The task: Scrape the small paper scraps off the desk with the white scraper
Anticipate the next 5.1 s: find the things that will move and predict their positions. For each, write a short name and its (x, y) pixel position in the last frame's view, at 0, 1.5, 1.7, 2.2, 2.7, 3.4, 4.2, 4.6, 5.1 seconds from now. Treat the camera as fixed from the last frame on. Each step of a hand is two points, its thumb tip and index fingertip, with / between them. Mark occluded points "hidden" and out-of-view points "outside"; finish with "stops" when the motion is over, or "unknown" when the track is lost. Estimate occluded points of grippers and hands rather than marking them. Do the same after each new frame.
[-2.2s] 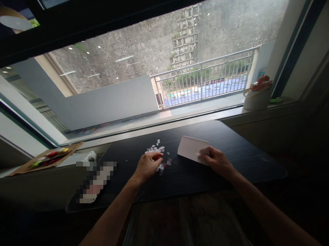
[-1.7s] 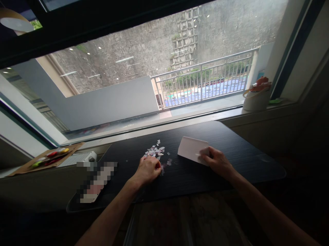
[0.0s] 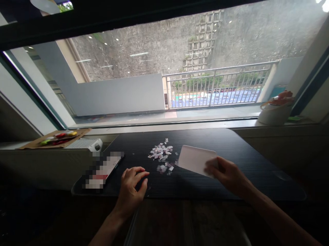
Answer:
white plastic scraper: (196, 161) (220, 174) (221, 178) (199, 163) (189, 163) (183, 182) (182, 166) (188, 163) (184, 172)
small paper scrap: (177, 163) (203, 188) (204, 194) hidden hidden hidden hidden hidden hidden
small paper scrap: hidden hidden hidden hidden (170, 177) (163, 197) hidden hidden hidden
left hand: (145, 179)/(149, 175) (148, 184)/(150, 177) stops
right hand: (205, 168)/(204, 168) (233, 178)/(230, 176) (236, 182)/(231, 180) (211, 170)/(208, 167) (199, 168)/(197, 167) (195, 187)/(191, 184) (193, 168)/(194, 169) (197, 168)/(198, 170) (195, 174)/(193, 173)

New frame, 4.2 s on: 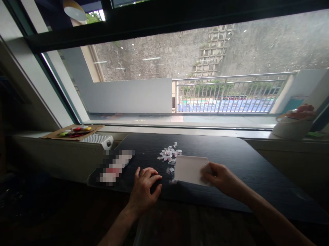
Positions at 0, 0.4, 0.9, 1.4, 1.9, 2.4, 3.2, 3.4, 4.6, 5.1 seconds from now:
white plastic scraper: (192, 170) (199, 168) (193, 176) (191, 181) (203, 172) (203, 167) (196, 186) (201, 178) (195, 161) (195, 162)
small paper scrap: (174, 182) (175, 183) (174, 187) (173, 194) hidden hidden hidden hidden hidden hidden
right hand: (204, 173)/(204, 175) (209, 174)/(209, 176) (206, 180)/(203, 179) (203, 185)/(199, 183) (214, 180)/(211, 178) (213, 174)/(211, 173) (208, 191)/(202, 187) (215, 183)/(212, 181) (202, 167)/(201, 168) (205, 168)/(204, 169)

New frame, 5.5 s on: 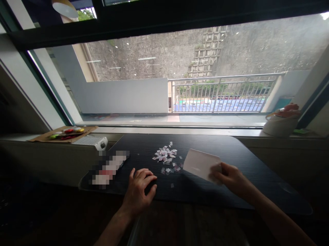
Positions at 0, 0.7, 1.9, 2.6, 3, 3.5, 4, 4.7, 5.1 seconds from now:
white plastic scraper: (202, 165) (187, 183) (185, 185) (187, 173) (181, 170) (186, 169) (188, 171) (196, 178) (196, 179)
left hand: (153, 185)/(157, 179) (153, 184)/(157, 180) (153, 185)/(157, 180) (153, 185)/(157, 180) (154, 185)/(157, 180) (153, 185)/(157, 180) (154, 185)/(157, 180) (161, 193)/(168, 190) (164, 198)/(172, 193)
right hand: (211, 173)/(210, 174) (198, 188)/(196, 188) (197, 191)/(193, 189) (197, 180)/(194, 179) (191, 174)/(190, 175) (195, 175)/(195, 176) (197, 177)/(197, 179) (207, 184)/(210, 189) (208, 186)/(207, 189)

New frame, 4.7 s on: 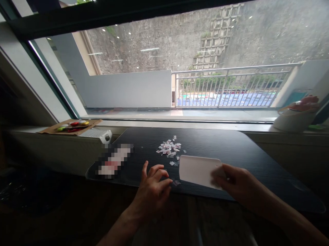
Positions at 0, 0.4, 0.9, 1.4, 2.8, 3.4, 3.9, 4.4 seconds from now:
white plastic scraper: (200, 172) (201, 173) (203, 175) (202, 176) (185, 164) (189, 176) (191, 175) (183, 175)
left hand: (165, 185)/(172, 182) (168, 190)/(176, 186) (164, 189)/(172, 190) (165, 181)/(168, 184) (147, 160)/(150, 158) (148, 163)/(152, 158) stops
right hand: (212, 178)/(215, 183) (213, 180)/(212, 183) (215, 183)/(214, 185) (214, 184)/(213, 186) (195, 169)/(194, 168) (201, 179)/(196, 176) (201, 178)/(198, 177) (194, 178)/(192, 177)

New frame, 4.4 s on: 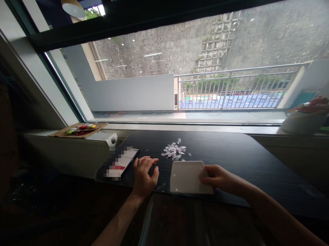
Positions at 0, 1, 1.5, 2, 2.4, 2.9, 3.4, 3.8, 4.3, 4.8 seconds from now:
white plastic scraper: (189, 178) (209, 161) (212, 161) (199, 163) (194, 165) (218, 168) (225, 169) (228, 173) (234, 182) (219, 165)
small paper scrap: hidden (176, 169) (172, 170) (169, 170) stops
small paper scrap: hidden hidden hidden (179, 168) (179, 173) (191, 176) (206, 179) (209, 186) (212, 208) hidden
left hand: (156, 167)/(159, 161) (170, 171)/(174, 172) (169, 169)/(168, 171) (157, 165)/(160, 167) (156, 168)/(160, 167) (161, 174)/(167, 171) (161, 175)/(165, 170) (164, 179)/(168, 166) stops
right hand: (201, 181)/(199, 180) (218, 168)/(216, 168) (221, 168)/(218, 168) (208, 170)/(207, 171) (207, 171)/(209, 175) (230, 175)/(232, 178) (239, 176)/(241, 178) (243, 179)/(239, 178) (251, 190)/(244, 186) (232, 173)/(231, 172)

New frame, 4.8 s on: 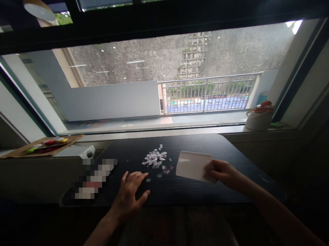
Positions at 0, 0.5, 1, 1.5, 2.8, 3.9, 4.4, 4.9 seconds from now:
white plastic scraper: (195, 167) (175, 165) (162, 168) (161, 174) (185, 157) (190, 173) (182, 160) (196, 166)
small paper scrap: (149, 180) (149, 180) (150, 188) (152, 196) hidden hidden hidden hidden
left hand: (146, 190)/(148, 175) (145, 190)/(149, 178) (138, 182)/(143, 178) (137, 181)/(142, 177) (137, 182)/(143, 177) (136, 184)/(141, 177) (139, 189)/(144, 182) (138, 189)/(144, 182)
right hand: (206, 173)/(206, 172) (184, 171)/(185, 172) (172, 173)/(172, 172) (173, 177)/(171, 177) (193, 164)/(192, 165) (199, 173)/(198, 177) (192, 162)/(189, 165) (203, 170)/(203, 173)

